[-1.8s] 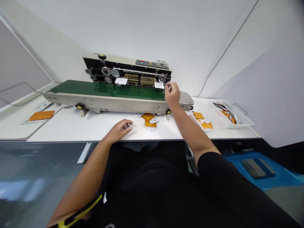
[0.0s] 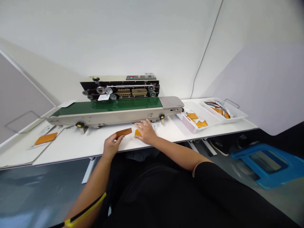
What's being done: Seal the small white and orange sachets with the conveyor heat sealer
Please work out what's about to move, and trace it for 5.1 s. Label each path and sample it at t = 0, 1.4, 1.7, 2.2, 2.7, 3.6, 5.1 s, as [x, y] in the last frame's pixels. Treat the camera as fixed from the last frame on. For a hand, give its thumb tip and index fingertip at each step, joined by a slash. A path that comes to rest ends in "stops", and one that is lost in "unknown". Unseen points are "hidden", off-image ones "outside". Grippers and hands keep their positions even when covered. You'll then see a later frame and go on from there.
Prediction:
orange sachet: [124, 132] [155, 95] [152, 93] [125, 97] stops
orange sachet: [138, 133] [138, 133] [138, 133] [138, 133] [132, 138] [137, 132] [150, 94]
left hand: [123, 135]/[123, 137] [126, 138]/[126, 139] [126, 138]/[125, 142] [126, 138]/[125, 141] [127, 138]/[127, 140] [130, 139]/[130, 135] [128, 138]/[129, 136]
right hand: [133, 137]/[133, 126] [159, 92]/[163, 89] [157, 90]/[162, 87] [148, 106]/[147, 106] [133, 143]/[131, 141] [147, 129]/[146, 132] [158, 95]/[158, 95]

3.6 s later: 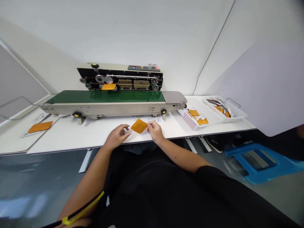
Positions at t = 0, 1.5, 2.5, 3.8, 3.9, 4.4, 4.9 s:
orange sachet: [139, 126] [154, 87] [87, 85] [87, 85] [87, 85] [87, 85] hidden
white sachet: [151, 122] [151, 122] [131, 135] [163, 83] [163, 85] [146, 86] [146, 86]
white sachet: [149, 128] [149, 128] [139, 137] [141, 130] [141, 130] [141, 130] [140, 134]
left hand: [130, 133]/[129, 128] [128, 131]/[129, 129] [133, 140]/[135, 128] [135, 143]/[138, 130] [135, 143]/[138, 130] [135, 142]/[138, 130] [131, 136]/[133, 127]
right hand: [147, 124]/[147, 126] [160, 88]/[160, 89] [139, 145]/[133, 132] [164, 86]/[164, 86] [164, 85]/[164, 85] [150, 106]/[148, 103] [146, 138]/[140, 137]

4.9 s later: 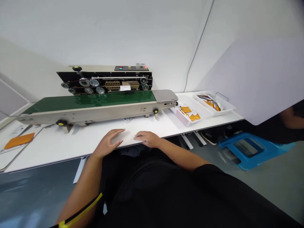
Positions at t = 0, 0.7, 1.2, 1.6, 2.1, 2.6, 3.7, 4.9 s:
white sachet: [133, 137] [146, 98] [142, 87] [123, 88] [123, 88] [123, 88] [123, 88] hidden
white sachet: [127, 120] [127, 120] [127, 120] [127, 120] [123, 127] [127, 128] [145, 87] [116, 90]
left hand: [123, 140]/[125, 130] [124, 140]/[126, 133] [124, 141]/[126, 134] [123, 141]/[126, 134] [123, 138]/[124, 130] [120, 134]/[123, 131] [115, 134]/[116, 132] [119, 134]/[119, 133]
right hand: [139, 140]/[134, 140] [155, 102]/[153, 100] [149, 90]/[146, 89] [128, 134]/[124, 129] [124, 131]/[122, 124] [127, 130]/[126, 128] [148, 90]/[148, 89] [177, 105]/[182, 110]

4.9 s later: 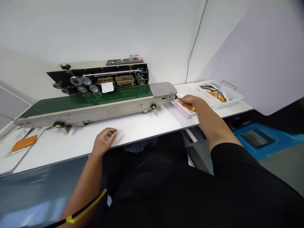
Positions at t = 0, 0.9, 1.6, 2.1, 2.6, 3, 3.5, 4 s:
bunch of white and orange sachets: [188, 106] [187, 107] [187, 95] [147, 105] [120, 134] [121, 135] [119, 132] hidden
left hand: [116, 133]/[116, 132] [117, 133]/[117, 134] [117, 134]/[117, 135] [116, 134]/[117, 135] [116, 132]/[119, 126] [118, 135]/[121, 126] [115, 135]/[120, 132] [104, 131]/[106, 130]
right hand: [177, 99]/[182, 103] [181, 111]/[178, 107] [187, 89]/[188, 87] [153, 102]/[150, 97] [125, 137]/[117, 138] [128, 133]/[119, 134] [126, 133]/[117, 129] [123, 133]/[119, 123]

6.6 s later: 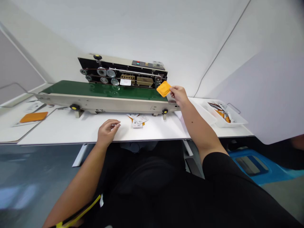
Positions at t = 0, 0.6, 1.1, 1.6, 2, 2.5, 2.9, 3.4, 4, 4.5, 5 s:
orange sachet: [164, 89] [165, 87] [146, 87] [146, 87] [146, 87] [146, 87] [146, 87] [146, 87] [146, 87] hidden hidden
white sachet: [137, 125] [137, 125] [137, 125] [137, 126] [146, 118] [150, 108] [164, 89] [156, 86] stops
orange sachet: [143, 124] [143, 124] [143, 124] [143, 124] [143, 124] [143, 124] [143, 124] [143, 124] [135, 134] [148, 122] [167, 84]
right hand: [168, 88]/[170, 90] [167, 85]/[170, 84] [172, 79]/[171, 79] [138, 130]/[134, 125] [146, 120]/[142, 119] [157, 106]/[156, 102] [169, 86]/[174, 81] [169, 80]/[170, 77] [136, 144]/[130, 134] [145, 120]/[141, 118] [168, 87]/[168, 86]

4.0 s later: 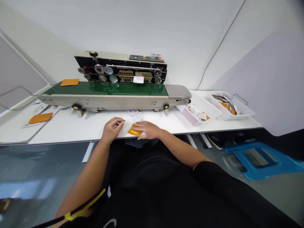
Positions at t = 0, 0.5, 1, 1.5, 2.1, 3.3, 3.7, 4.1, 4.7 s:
orange sachet: [135, 131] [144, 118] [165, 77] [160, 77] [71, 72] stops
white sachet: [138, 117] [138, 117] [138, 117] [138, 117] [138, 123] [143, 114] [166, 82] [160, 81] [144, 80]
right hand: [138, 141]/[131, 131] [145, 117]/[141, 114] [168, 80]/[168, 80] [163, 79]/[164, 80] [135, 134]/[134, 120] [150, 112]/[152, 110] [168, 80]/[172, 75] [167, 74]/[169, 72] [130, 124]/[131, 112]

